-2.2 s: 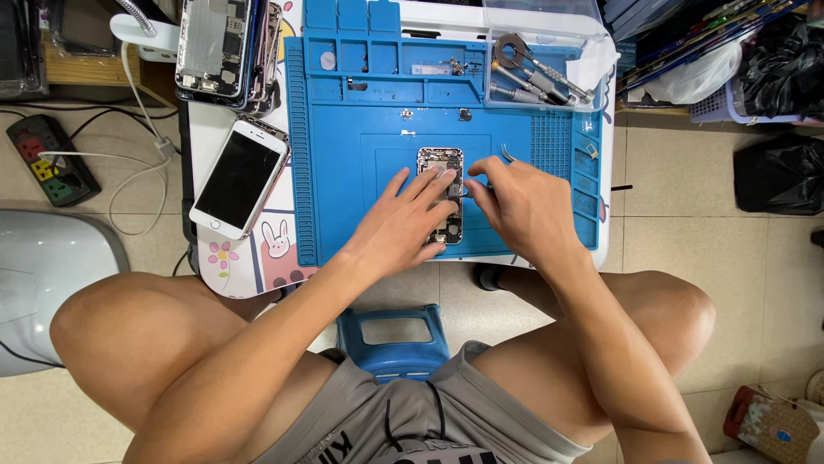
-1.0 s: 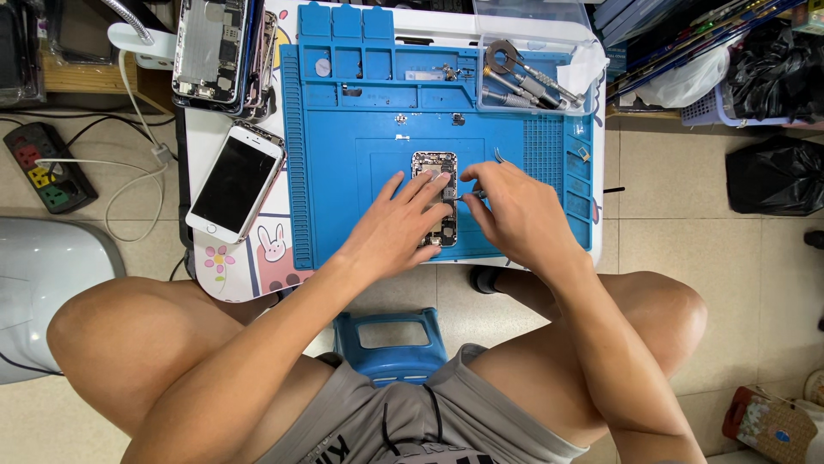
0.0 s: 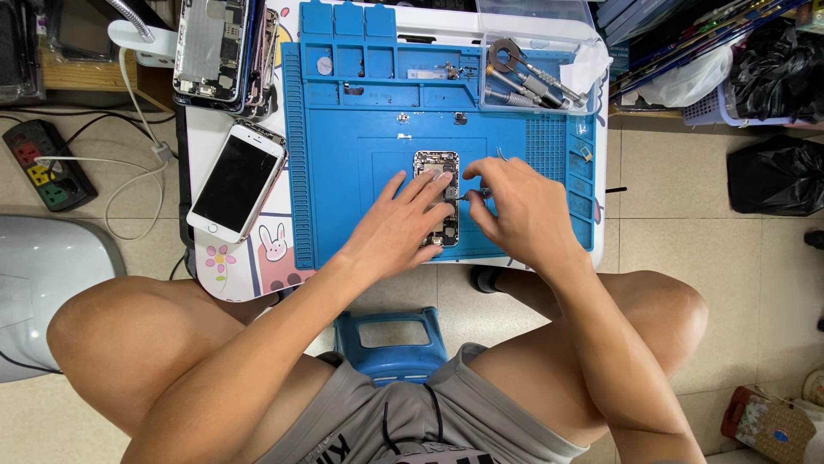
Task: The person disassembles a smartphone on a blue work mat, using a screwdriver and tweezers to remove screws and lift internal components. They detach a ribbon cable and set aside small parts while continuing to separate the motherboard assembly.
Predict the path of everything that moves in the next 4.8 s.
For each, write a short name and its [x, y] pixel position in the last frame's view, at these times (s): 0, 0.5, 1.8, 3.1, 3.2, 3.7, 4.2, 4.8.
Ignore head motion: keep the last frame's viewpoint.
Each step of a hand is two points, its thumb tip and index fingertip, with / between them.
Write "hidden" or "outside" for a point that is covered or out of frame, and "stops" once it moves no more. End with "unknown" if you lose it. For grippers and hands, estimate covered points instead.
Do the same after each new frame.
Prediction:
blue metal precision screwdriver: [484, 195] [488, 195] [486, 194] [488, 193] [488, 192] [524, 186] [543, 189] [538, 190]
left hand: [440, 251]/[445, 215] [440, 250]/[444, 215] [442, 252]/[447, 213] [440, 251]/[446, 214] [440, 251]/[447, 213] [444, 252]/[446, 215] [457, 237]/[457, 199] [481, 250]/[488, 211]
right hand: [470, 190]/[467, 177] [473, 189]/[470, 182] [472, 201]/[469, 189] [473, 200]/[470, 186] [473, 201]/[471, 185] [508, 183]/[516, 181] [532, 183]/[537, 184] [531, 182]/[540, 182]

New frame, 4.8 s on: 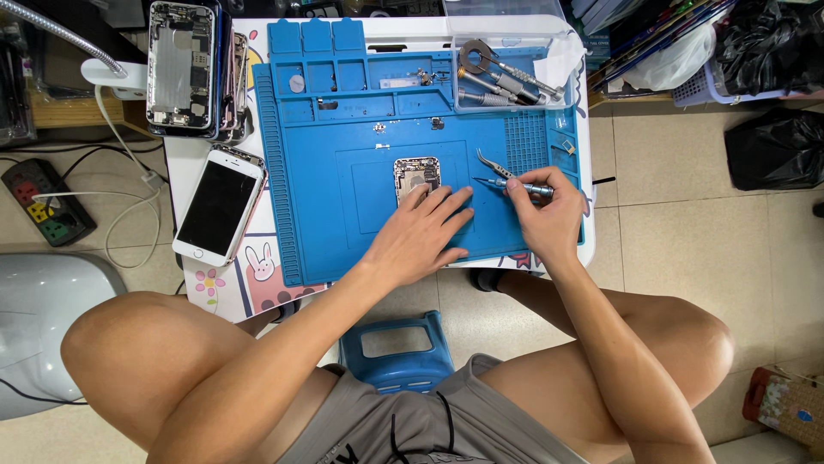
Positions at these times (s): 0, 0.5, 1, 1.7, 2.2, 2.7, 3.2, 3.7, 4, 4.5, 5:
opened smartphone chassis: [418, 193] [418, 193] [418, 193] [418, 193] [418, 193] [417, 205] [413, 205] [401, 210] stops
blue metal precision screwdriver: [519, 187] [517, 187] [518, 184] [533, 174] [524, 168] [538, 162] [422, 190] [407, 198] [402, 192] [407, 189] [485, 154]
left hand: [466, 252]/[470, 212] [468, 246]/[471, 211] [467, 246]/[473, 209] [457, 250]/[468, 213] [422, 260]/[430, 206] [428, 264]/[426, 216] [402, 205]/[395, 210] [568, 449]/[563, 441] outside outside [377, 210]/[372, 181]
right hand: [511, 180]/[519, 179] [510, 178]/[518, 178] [512, 176]/[519, 178] [520, 166]/[535, 159] [519, 159]/[517, 162] [531, 143]/[515, 158] [404, 214]/[431, 189] [425, 235]/[406, 187] [424, 231]/[400, 180] [417, 227]/[386, 163] [488, 134]/[473, 152]

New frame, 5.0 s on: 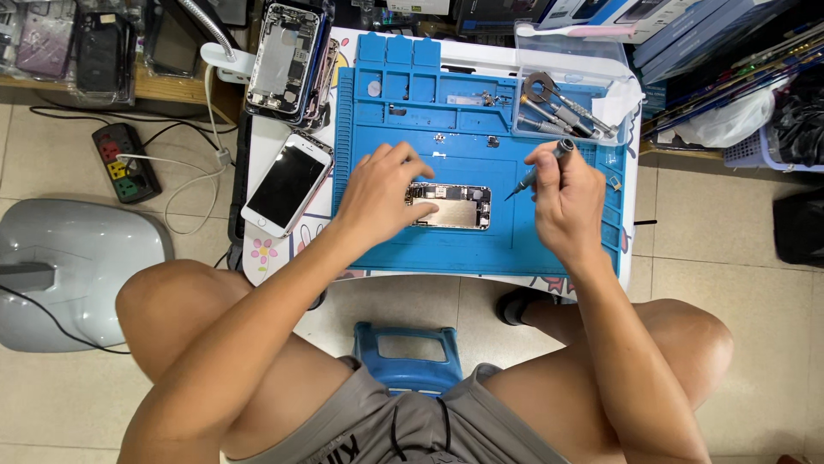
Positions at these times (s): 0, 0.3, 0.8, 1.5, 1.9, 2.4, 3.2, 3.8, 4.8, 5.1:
opened smartphone chassis: [447, 206] [446, 204] [447, 201] [448, 201] [460, 211] [468, 221] [460, 217] stops
blue metal precision screwdriver: [541, 169] [521, 163] [490, 164] [493, 153] [611, 132] [616, 157] [600, 146] [614, 163] [581, 161] [581, 161]
left hand: [427, 208]/[428, 180] [433, 229]/[436, 181] [435, 229]/[442, 190] [445, 226]/[451, 191] [445, 235]/[466, 206] [445, 235]/[464, 223] [428, 226]/[443, 210] stops
right hand: [548, 150]/[528, 166] [528, 160]/[517, 173] [492, 166]/[493, 176] [492, 160]/[498, 168] [611, 162]/[624, 163] [596, 178]/[604, 180] [586, 167]/[595, 160] [612, 166]/[623, 151] [583, 83]/[579, 79] [552, 82]/[556, 81]

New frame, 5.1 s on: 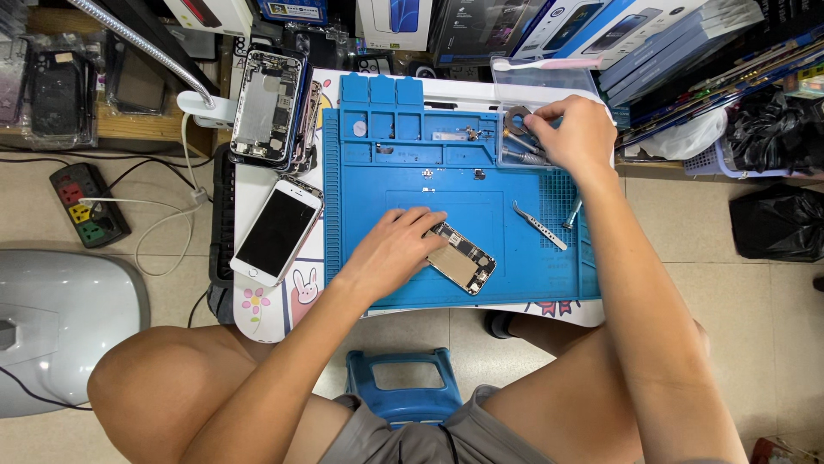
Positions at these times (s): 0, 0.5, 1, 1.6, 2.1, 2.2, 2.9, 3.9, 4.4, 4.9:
opened smartphone chassis: [455, 255] [455, 257] [455, 262] [455, 262] [451, 256] [450, 255] [440, 257] [426, 257] stops
tiny dark metal tool bit: hidden [528, 107] [465, 237] [461, 242] [460, 237] [457, 235] [461, 254] [435, 238] stops
left hand: [421, 263]/[438, 247] [421, 264]/[438, 246] [470, 247]/[468, 226] [456, 241]/[456, 247] [435, 227]/[434, 229] [434, 239]/[432, 232] [419, 230]/[423, 216] stops
right hand: [534, 118]/[537, 116] [542, 112]/[535, 117] [476, 232]/[471, 236] [468, 242]/[455, 257] [466, 240]/[464, 238] [463, 239]/[460, 237] [468, 254]/[464, 256] [445, 239]/[444, 247] [443, 238]/[444, 236] [445, 238]/[443, 234]

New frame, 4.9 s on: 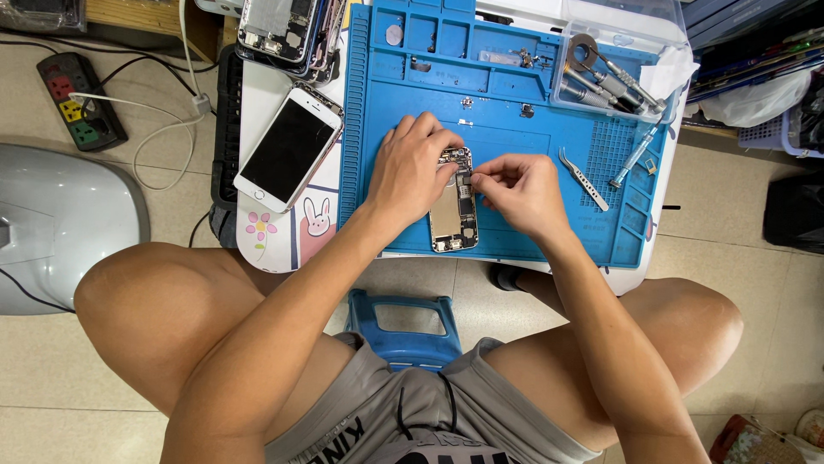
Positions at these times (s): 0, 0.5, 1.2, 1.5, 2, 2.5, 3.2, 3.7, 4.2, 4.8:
right hand: [476, 181]/[474, 176] [477, 182]/[475, 175] [467, 185]/[463, 181] [474, 182]/[472, 179] [475, 183]/[471, 179] [475, 182]/[471, 178] [474, 182]/[470, 178] [470, 181]/[468, 177] [484, 179]/[484, 168] [500, 183]/[491, 181]

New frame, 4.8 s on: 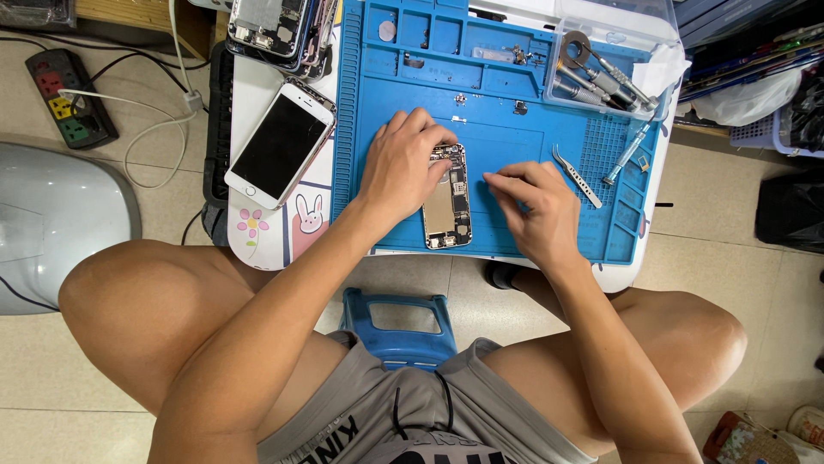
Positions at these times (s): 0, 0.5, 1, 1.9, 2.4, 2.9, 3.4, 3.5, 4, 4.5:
right hand: [494, 180]/[485, 177] [473, 195]/[462, 201] [462, 199]/[453, 196] [460, 191]/[450, 190] stops

